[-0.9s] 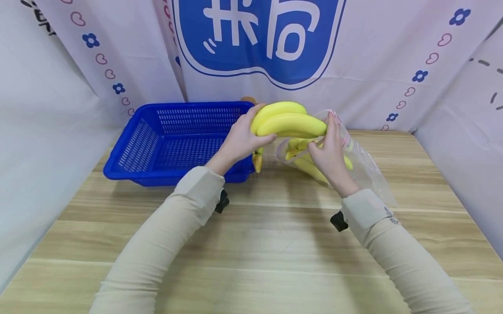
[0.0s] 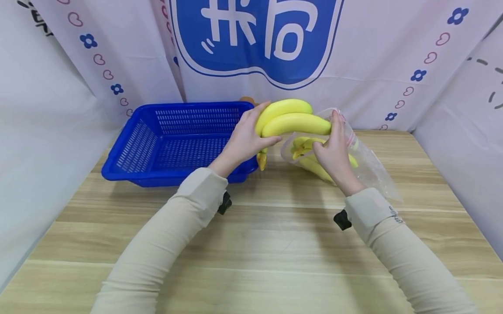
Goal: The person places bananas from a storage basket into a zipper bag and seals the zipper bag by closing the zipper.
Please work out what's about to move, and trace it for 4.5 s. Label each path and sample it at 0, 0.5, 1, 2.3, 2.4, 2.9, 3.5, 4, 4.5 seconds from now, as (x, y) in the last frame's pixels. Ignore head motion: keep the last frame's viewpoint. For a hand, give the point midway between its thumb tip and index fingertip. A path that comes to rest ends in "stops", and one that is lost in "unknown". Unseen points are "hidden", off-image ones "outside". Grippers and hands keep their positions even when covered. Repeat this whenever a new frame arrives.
yellow banana bunch: (288, 124) (290, 125) (294, 127) (293, 127) (293, 127) (293, 129) (294, 131) stops
right hand: (320, 127) (326, 123) (324, 121) (313, 125) (311, 127) (310, 128) (310, 128) (301, 133) (309, 129)

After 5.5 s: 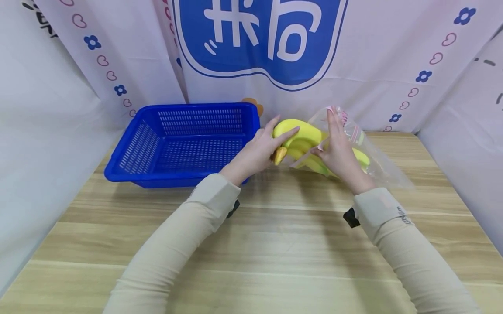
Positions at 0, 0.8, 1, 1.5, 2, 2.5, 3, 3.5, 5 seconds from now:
yellow banana bunch: (300, 138) (304, 136) (304, 135) (307, 133) (309, 134) (310, 134) (313, 135) (316, 135) (323, 139)
left hand: (281, 142) (283, 137) (282, 138) (285, 135) (283, 137) (283, 135) (286, 134) (288, 131) (292, 128)
right hand: (312, 130) (304, 133) (303, 131) (302, 131) (300, 131) (302, 131) stops

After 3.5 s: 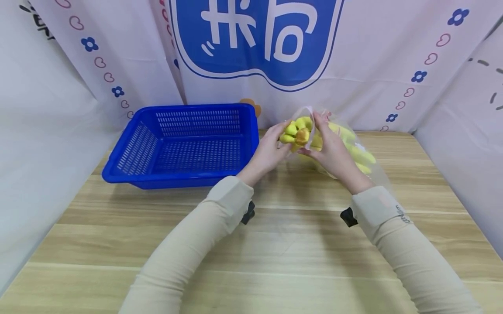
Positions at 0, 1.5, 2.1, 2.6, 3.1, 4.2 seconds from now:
yellow banana bunch: (313, 135) (320, 139) (326, 139) (335, 138) (335, 140) (329, 135)
clear zipper bag with pink seal: (346, 150) (342, 150) (334, 147) (334, 141) (330, 135) (324, 129)
yellow banana bunch: hidden hidden (325, 158) (328, 161) (321, 162) (304, 157)
left hand: (285, 131) (290, 128) (272, 127) (266, 129) (274, 116) (266, 105)
right hand: (298, 131) (301, 129) (319, 117) (338, 101) (345, 90) (374, 85)

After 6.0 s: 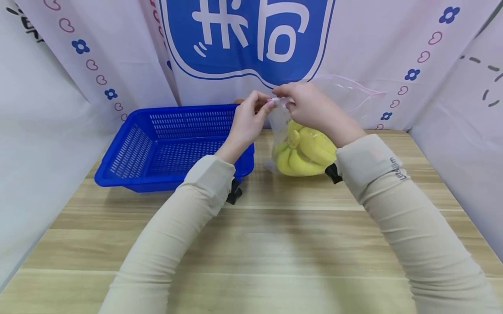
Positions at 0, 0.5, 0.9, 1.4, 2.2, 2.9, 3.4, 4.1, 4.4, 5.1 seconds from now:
left hand: (266, 102) (267, 103) (267, 105) (264, 105) (259, 103) (256, 104) (252, 105) stops
right hand: (273, 98) (266, 103) (270, 105) (273, 105) (285, 104) (287, 103) (298, 102) (316, 100) (325, 98) (343, 97)

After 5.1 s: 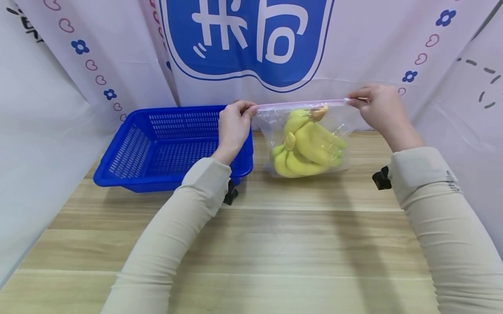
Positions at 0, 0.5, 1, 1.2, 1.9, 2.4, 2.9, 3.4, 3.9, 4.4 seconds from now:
yellow banana bunch: (317, 140) (314, 140) (316, 142) (317, 143) (317, 143) (317, 144) (316, 144) (316, 143) (314, 150) (314, 157)
clear zipper bag with pink seal: (310, 137) (308, 138) (308, 140) (308, 141) (309, 145) (308, 146) (308, 145) (308, 143) (310, 149) (307, 153)
left hand: (250, 106) (245, 109) (249, 113) (252, 117) (267, 129) (275, 135) (275, 135) (274, 133) (278, 141) (281, 149)
right hand: (341, 99) (360, 100) (359, 109) (357, 112) (337, 126) (331, 121) (328, 124) (332, 120) (331, 135) (323, 143)

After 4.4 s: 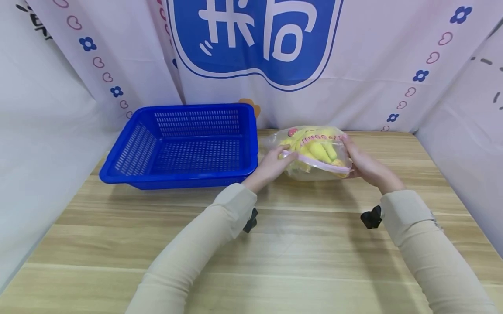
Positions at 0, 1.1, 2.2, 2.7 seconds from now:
clear zipper bag with pink seal: (314, 153) (308, 154) (324, 148) (326, 150)
yellow banana bunch: hidden (303, 146) (320, 140) (323, 143)
left hand: (287, 148) (282, 157) (301, 151) (303, 150)
right hand: (330, 143) (316, 156) (338, 149) (340, 147)

